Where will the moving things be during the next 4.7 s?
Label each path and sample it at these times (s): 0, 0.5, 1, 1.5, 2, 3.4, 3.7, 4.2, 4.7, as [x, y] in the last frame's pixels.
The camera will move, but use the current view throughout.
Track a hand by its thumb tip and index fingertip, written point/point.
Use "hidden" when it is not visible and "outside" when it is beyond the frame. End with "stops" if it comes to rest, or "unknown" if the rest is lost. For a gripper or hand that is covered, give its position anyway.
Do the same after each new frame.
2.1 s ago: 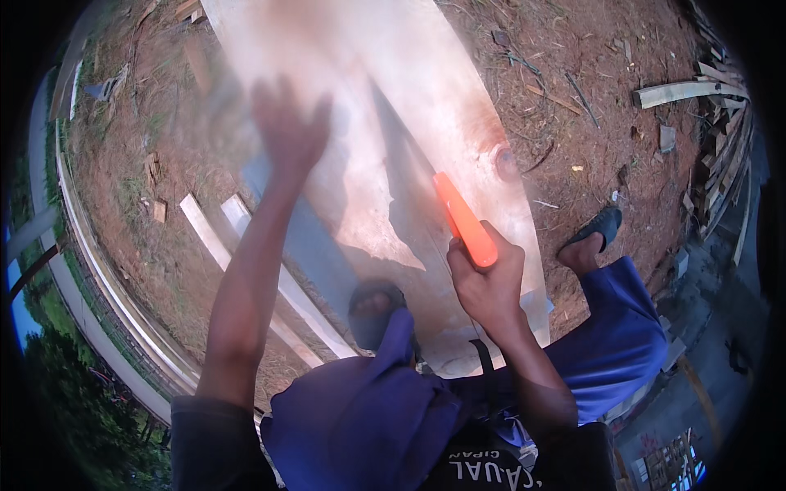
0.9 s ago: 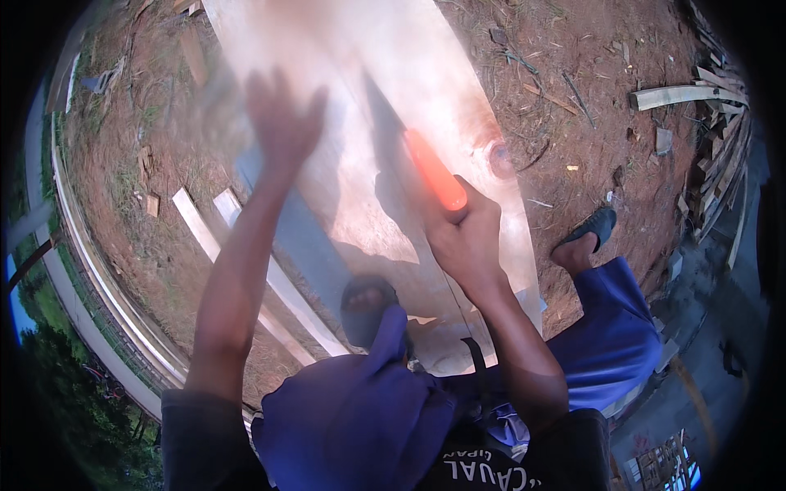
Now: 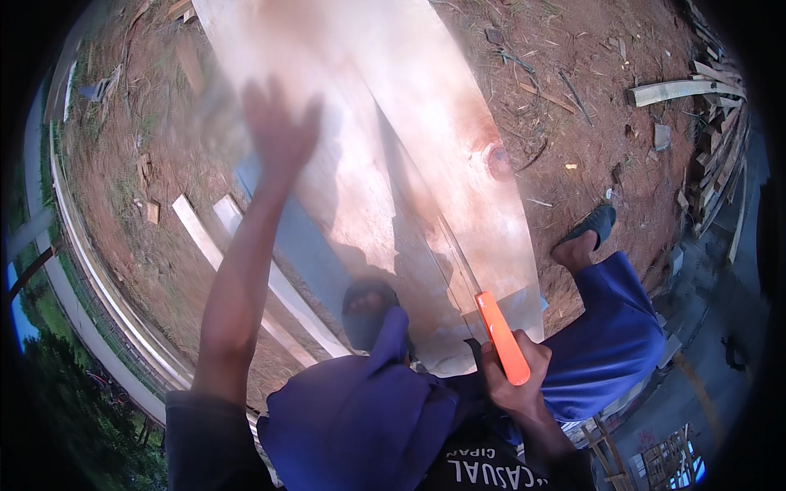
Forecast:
hand saw with orange handle: [483, 298] [450, 214] [411, 140] [404, 103] [409, 121] [481, 289] [412, 121] [421, 174] [472, 272]
right hand: [480, 339]/[490, 338] [458, 273]/[466, 272] [432, 213]/[442, 215] [421, 176]/[429, 175] [427, 203]/[435, 199] [473, 313]/[478, 306] [426, 196]/[436, 196] [441, 240]/[448, 231] [472, 318]/[477, 310]

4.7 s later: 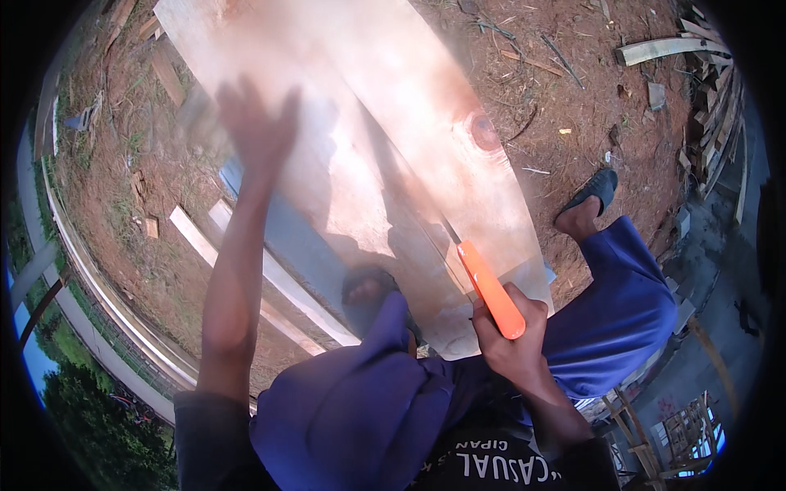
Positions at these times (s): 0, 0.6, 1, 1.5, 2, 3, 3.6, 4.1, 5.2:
hand saw with orange handle: [464, 248] [428, 183] [500, 304] [496, 293] [463, 245] [395, 144] [409, 184] [392, 134] [396, 131]
right hand: [469, 296]/[474, 287] [446, 240]/[454, 241] [502, 337]/[507, 334] [495, 324]/[503, 321] [470, 302]/[479, 300] [425, 218]/[434, 217] [436, 247]/[445, 244] [420, 211]/[430, 204] [421, 207]/[435, 205]

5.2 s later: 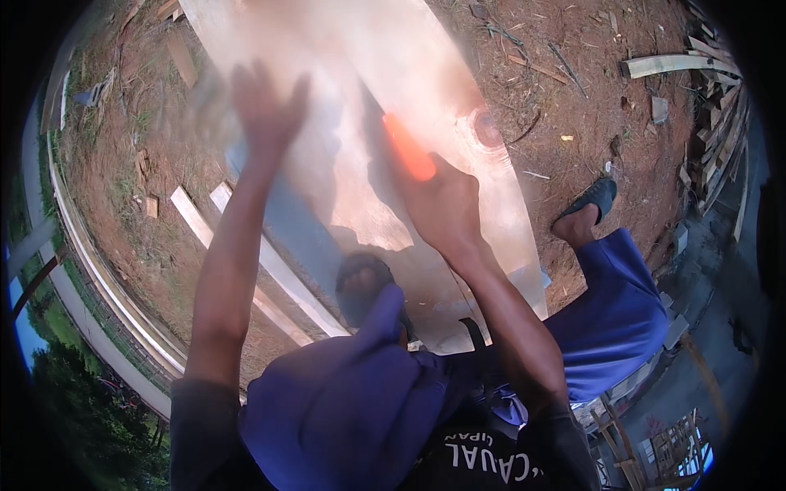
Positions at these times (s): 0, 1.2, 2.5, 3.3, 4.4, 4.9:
hand saw with orange handle: [391, 123] [448, 223] [462, 279] [456, 298] [344, 122] [320, 55]
right hand: [412, 197]/[426, 196] [458, 280]/[465, 278] [460, 333]/[467, 327] [456, 347]/[461, 338] [364, 201]/[377, 200] [346, 124]/[358, 131]

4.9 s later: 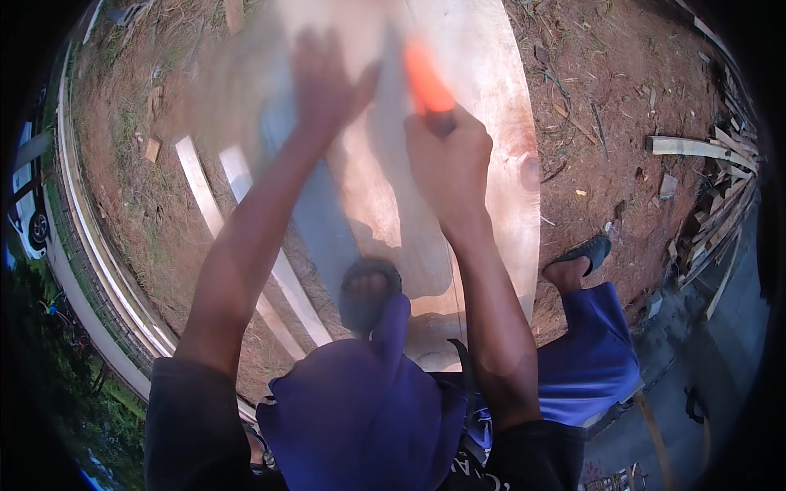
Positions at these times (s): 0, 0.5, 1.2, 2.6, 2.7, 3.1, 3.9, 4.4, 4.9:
hand saw with orange handle: [415, 54] [411, 49] [404, 101] [460, 274] [423, 150] [467, 314] [417, 93] [439, 174] [464, 281]
right hand: [418, 133]/[425, 143] [409, 135]/[419, 140] [412, 186]/[422, 183] [449, 315]/[457, 313] [424, 218]/[435, 217] [456, 350]/[462, 343] [420, 171]/[430, 177] [435, 244]/[445, 248] [457, 324]/[464, 321]

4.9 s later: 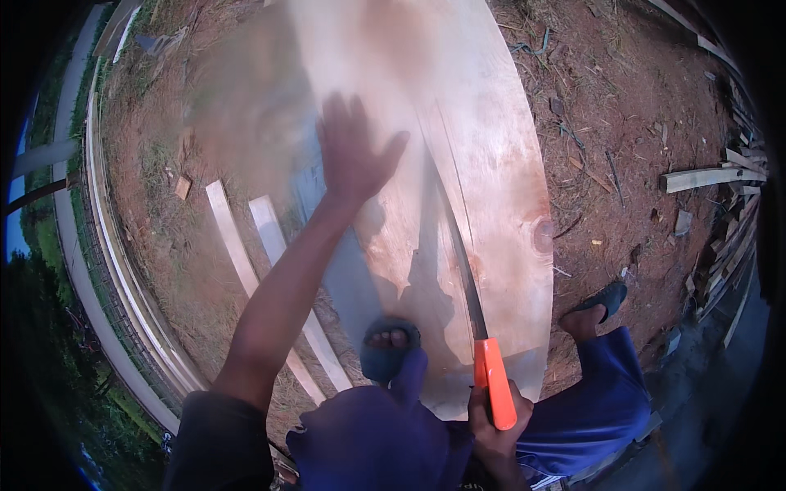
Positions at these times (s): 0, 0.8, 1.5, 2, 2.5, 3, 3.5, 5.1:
hand saw with orange handle: [483, 341] [438, 163] [470, 292] [461, 202] [455, 169] [452, 170] [453, 184] [456, 220]
right hand: [474, 379]/[480, 376] [430, 243]/[444, 240] [464, 348]/[471, 349] [459, 274]/[466, 279] [455, 244]/[461, 250] [452, 244]/[461, 250] [454, 264]/[464, 265] [460, 310]/[466, 309]

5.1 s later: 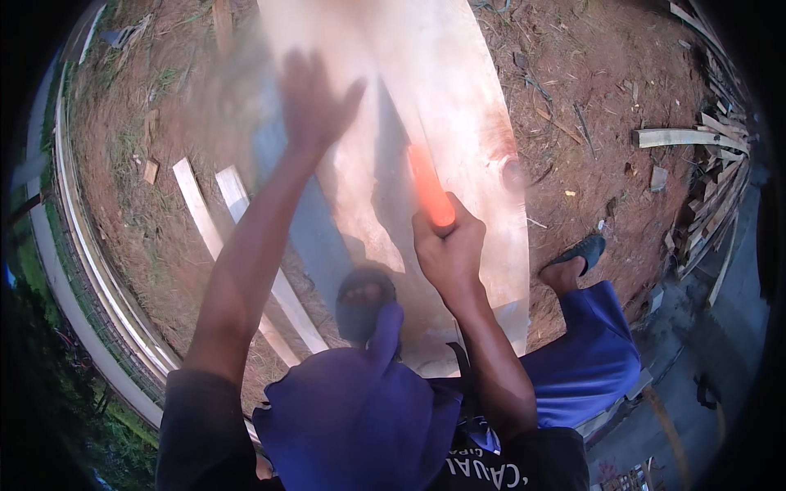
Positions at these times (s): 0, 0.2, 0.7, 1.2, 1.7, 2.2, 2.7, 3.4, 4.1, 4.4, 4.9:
hand saw with orange handle: [415, 153] [447, 232] [418, 150] [408, 108] [404, 132] [434, 198] [425, 154] [416, 154] [421, 103] [435, 160] [441, 173]
right hand: [428, 245]/[435, 245] [448, 292]/[455, 293] [419, 213]/[430, 216] [412, 173]/[422, 175] [413, 194]/[423, 191] [436, 256]/[441, 263] [427, 213]/[435, 205] [422, 212]/[431, 217] [429, 160]/[432, 169] [438, 231]/[447, 243] [443, 240]/[452, 252]

